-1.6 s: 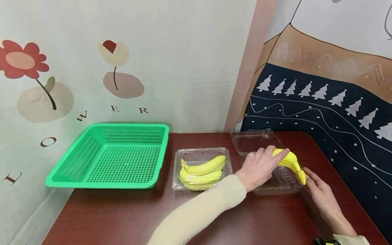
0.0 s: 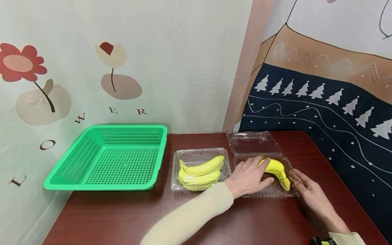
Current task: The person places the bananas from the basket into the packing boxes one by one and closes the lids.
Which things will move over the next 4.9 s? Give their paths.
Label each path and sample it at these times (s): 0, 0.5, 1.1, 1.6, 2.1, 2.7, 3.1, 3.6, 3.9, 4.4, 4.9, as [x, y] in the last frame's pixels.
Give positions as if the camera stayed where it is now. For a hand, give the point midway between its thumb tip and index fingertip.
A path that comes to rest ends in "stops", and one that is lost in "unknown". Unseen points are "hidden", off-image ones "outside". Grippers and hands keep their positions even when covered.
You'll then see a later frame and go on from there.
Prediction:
clear plastic clamshell box: [265, 171] [265, 171] [268, 170] [268, 170] [271, 170] [269, 169] [269, 167] [270, 163] [271, 163] [274, 166] [277, 170]
left hand: [267, 170] [268, 174] [255, 157] [249, 150] [253, 155] [238, 149] [238, 148] [235, 142] [235, 140] [236, 143] [240, 150]
right hand: [288, 174] [289, 172] [290, 153] [281, 151] [281, 150] [278, 147] [279, 145] [285, 141] [290, 139] [297, 140] [299, 144]

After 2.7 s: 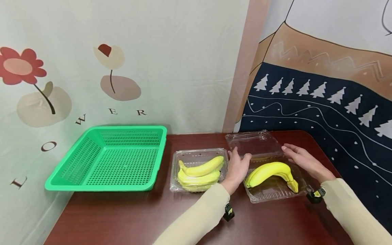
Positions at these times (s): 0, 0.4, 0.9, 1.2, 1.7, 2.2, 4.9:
clear plastic clamshell box: [269, 169] [270, 167] [270, 163] [271, 164] [274, 167] [277, 171] [275, 177]
left hand: [238, 150] [238, 149] [234, 142] [235, 140] [236, 143] [239, 150] [245, 183]
right hand: [279, 147] [280, 145] [286, 141] [291, 139] [298, 140] [300, 144] unknown

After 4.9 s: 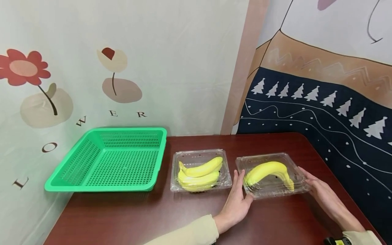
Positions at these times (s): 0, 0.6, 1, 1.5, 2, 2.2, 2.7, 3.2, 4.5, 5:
left hand: [243, 183] [242, 183] [243, 183] [242, 182] [242, 181] [242, 181] [243, 181] [242, 179] [243, 188] [244, 192]

